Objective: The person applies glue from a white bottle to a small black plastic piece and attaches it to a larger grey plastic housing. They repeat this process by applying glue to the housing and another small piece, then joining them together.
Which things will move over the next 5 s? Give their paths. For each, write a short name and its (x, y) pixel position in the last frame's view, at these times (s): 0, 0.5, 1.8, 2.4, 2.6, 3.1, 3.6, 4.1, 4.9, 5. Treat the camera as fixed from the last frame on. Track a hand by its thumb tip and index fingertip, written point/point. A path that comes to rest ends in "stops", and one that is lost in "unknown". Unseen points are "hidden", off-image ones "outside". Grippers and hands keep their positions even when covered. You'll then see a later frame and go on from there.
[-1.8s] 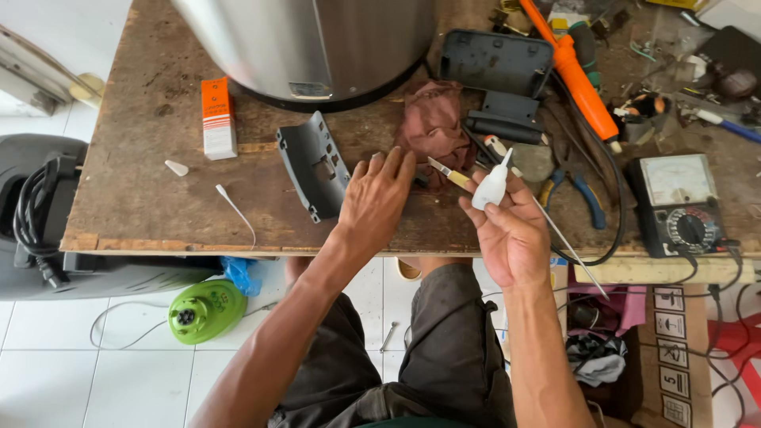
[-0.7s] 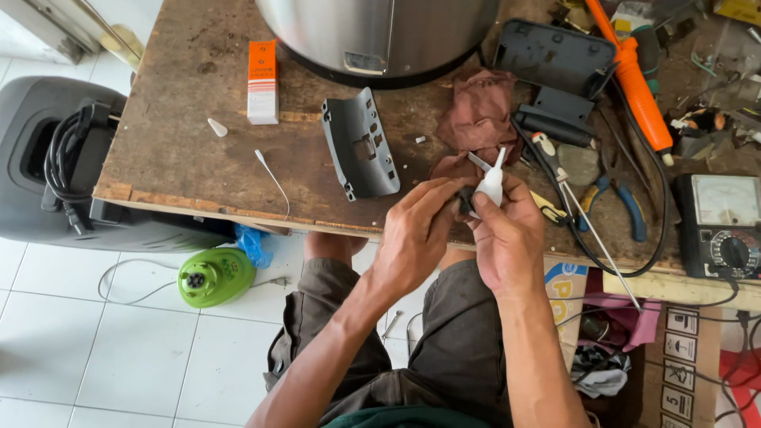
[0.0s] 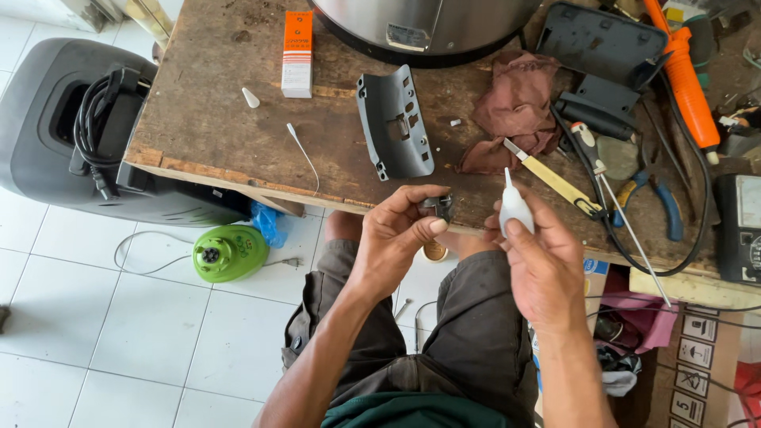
white glue bottle: (514, 208) (527, 235) (509, 249) (509, 250) (511, 247) (511, 243) (520, 237) (521, 242) stops
small black plastic piece: (438, 206) (431, 212) (443, 214) (445, 214) (445, 215) (447, 218) (446, 220) (447, 227) stops
left hand: (445, 220)/(439, 188) (425, 212)/(429, 203) (440, 215)/(439, 205) (442, 215)/(441, 207) (439, 214)/(442, 208) (440, 216)/(445, 211) (440, 215)/(444, 210) (440, 222)/(446, 211) (437, 227)/(448, 215) (440, 228)/(449, 216)
right hand: (508, 223)/(512, 188) (518, 250)/(531, 221) (510, 255)/(514, 240) (510, 255)/(512, 242) (514, 253)/(516, 242) (515, 249)/(517, 236) (524, 242)/(527, 229) (526, 248)/(529, 239) (528, 252)/(534, 244) (521, 250)/(526, 240)

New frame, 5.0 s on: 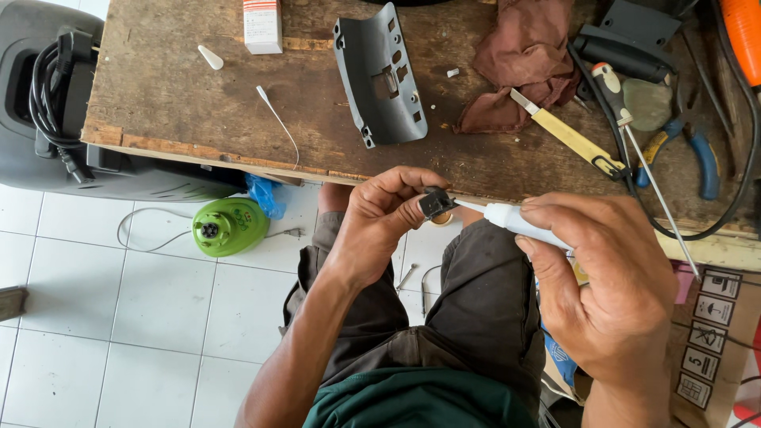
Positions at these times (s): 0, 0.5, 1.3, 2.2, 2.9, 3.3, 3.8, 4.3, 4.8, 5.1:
white glue bottle: (520, 221) (518, 220) (537, 155) (469, 30) (446, 19) stops
small black plastic piece: (434, 202) (435, 203) (407, 176) (379, 152) (364, 129) (453, 121) (510, 110) (496, 129) (482, 162) (469, 157)
curved grey plastic housing: (379, 76) (379, 76) (379, 76) (379, 76) (379, 76) (379, 76) (372, 53) (376, 106) (384, 159) (383, 164)
left hand: (432, 201)/(443, 185) (428, 199)/(440, 189) (402, 186)/(407, 175) (373, 159)/(366, 147) (364, 138)/(355, 134) (444, 135)/(442, 125) (368, 87)/(326, 53) (387, 104)/(381, 71) (391, 152)/(406, 144) (406, 167)/(409, 137)
right hand: (525, 225)/(531, 215) (525, 224)/(527, 214) (520, 168)/(542, 140) (459, 36)/(477, 14) (454, 64)/(464, 44) (445, 137)/(454, 105) (505, 117)/(508, 99) (492, 137)/(501, 123) (482, 168)/(490, 152) (467, 163)/(474, 148)

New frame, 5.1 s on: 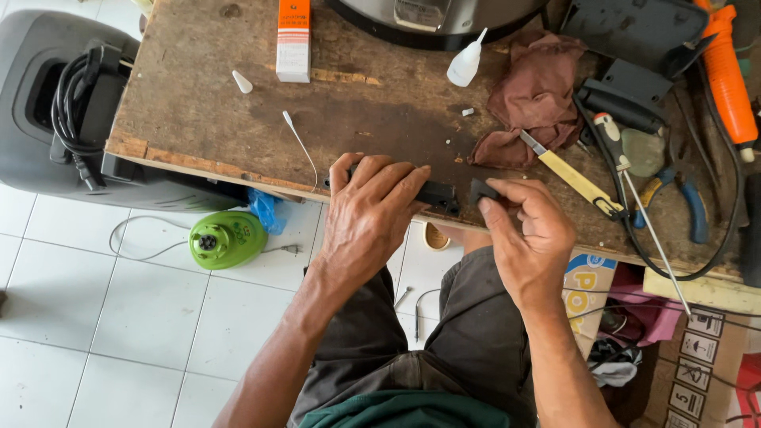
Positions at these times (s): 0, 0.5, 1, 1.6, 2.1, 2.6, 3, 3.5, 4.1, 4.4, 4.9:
small black plastic piece: (483, 191) (482, 219) (478, 212) (480, 200) (490, 204) (484, 244) (467, 241) (470, 243) (479, 232) stops
curved grey plastic housing: (402, 193) (390, 212) (409, 187) (405, 186) (419, 196) (421, 195) (421, 195) (422, 198) (414, 203) stops
left hand: (423, 197)/(430, 170) (432, 238)/(420, 211) (409, 221)/(389, 188) (365, 220)/(344, 207) (433, 253)/(409, 240) (433, 241)/(425, 235) (434, 242)/(424, 235) (437, 247)/(428, 239) (447, 253)/(437, 239) (443, 244)/(438, 233) (452, 245)/(445, 227)
right hand: (481, 197)/(488, 184) (483, 224)/(495, 219) (475, 218)/(484, 209) (478, 203)/(486, 197) (492, 205)/(499, 195) (483, 253)/(489, 234) (460, 251)/(469, 236) (461, 248)/(467, 242) (473, 231)/(483, 215) (471, 231)/(481, 211) (471, 230)/(475, 210)

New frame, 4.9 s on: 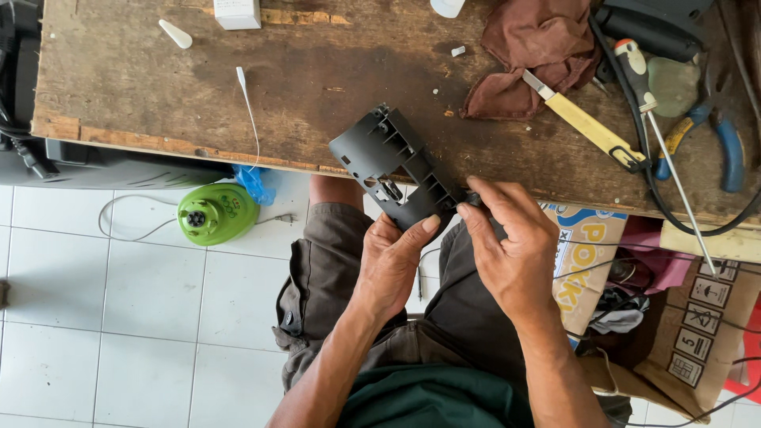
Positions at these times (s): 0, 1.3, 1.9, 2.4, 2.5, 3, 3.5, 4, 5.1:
small black plastic piece: (471, 200) (467, 202) (454, 134) (454, 134) (455, 145) (456, 167) (458, 168) (458, 168) (464, 242)
curved grey plastic housing: (395, 170) (376, 182) (389, 155) (404, 155) (402, 164) (403, 179) (398, 180) (402, 177) (440, 224)
left hand: (442, 215)/(434, 194) (427, 241)/(434, 204) (446, 195)/(452, 174) (430, 168)/(415, 125) (431, 169)/(421, 133) (439, 185)/(429, 155) (442, 178)/(431, 158) (439, 180)/(437, 153) (452, 259)/(424, 234)
right hand: (463, 198)/(467, 174) (454, 213)/(484, 165) (458, 175)/(458, 169) (464, 161)/(466, 153) (453, 170)/(471, 129) (447, 180)/(447, 149) (446, 173)/(446, 152) (446, 178)/(449, 140) (468, 244)/(475, 237)

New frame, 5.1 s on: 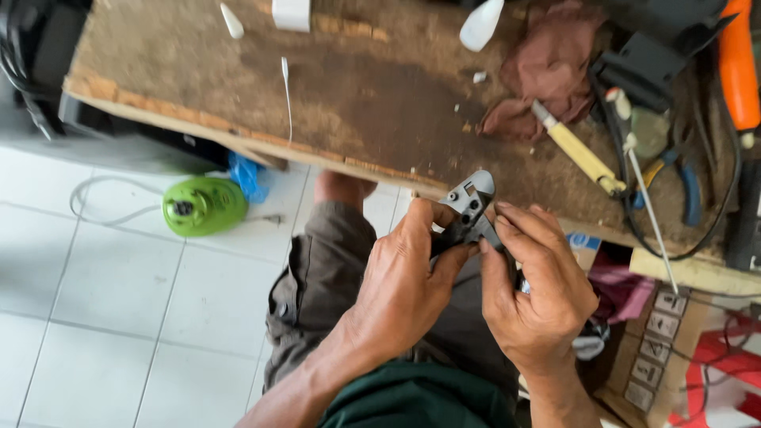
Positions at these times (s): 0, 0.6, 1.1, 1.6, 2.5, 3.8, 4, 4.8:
white glue bottle: (480, 24) (480, 24) (480, 24) (512, 123) (484, 206) (486, 204) (487, 203) (480, 206)
small black plastic piece: (491, 228) (520, 188) (486, 135) stops
curved grey plastic housing: (461, 216) (453, 244) (398, 208) (402, 205) (417, 213) (426, 238) stops
left hand: (469, 249)/(445, 225) (444, 259)/(458, 240) (396, 218)/(410, 199) (402, 225)/(409, 213) (428, 224)/(419, 245) (427, 231)/(443, 234) (426, 232)/(441, 237) (428, 234)/(445, 232)
right hand: (489, 234)/(499, 226) (534, 193)/(536, 169) (487, 44)/(518, 5) (492, 134)/(497, 99) (488, 213)/(484, 194) (500, 207)/(490, 195) (501, 204)/(491, 194) (506, 208)/(485, 196)

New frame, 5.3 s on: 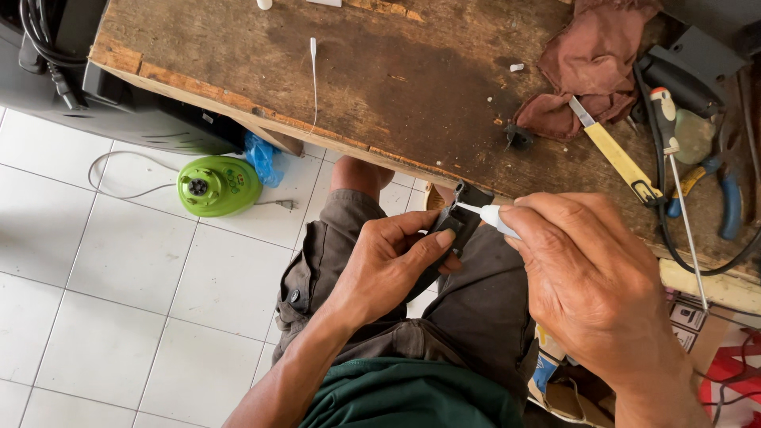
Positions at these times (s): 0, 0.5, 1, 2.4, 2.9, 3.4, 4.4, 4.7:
white glue bottle: (502, 221) (497, 226) (508, 236) (547, 247) (534, 255) (527, 273) (519, 268) (542, 267)
curved grey plastic housing: (449, 233) (452, 231) (460, 228) (469, 229) (480, 223) (495, 229) stops
left hand: (451, 235)/(463, 236) (451, 237)/(465, 230) (459, 239)/(467, 243) (461, 245)/(465, 249) (463, 250)/(475, 238) (459, 258)/(472, 230) (458, 255)/(471, 228) (466, 256)/(482, 245)
right hand: (521, 224)/(506, 206) (516, 232)/(498, 211) (522, 242)/(515, 226) (558, 254)/(555, 236) (546, 262)/(541, 246) (554, 280)/(531, 271) (546, 277)/(526, 266) (567, 268)/(552, 261)

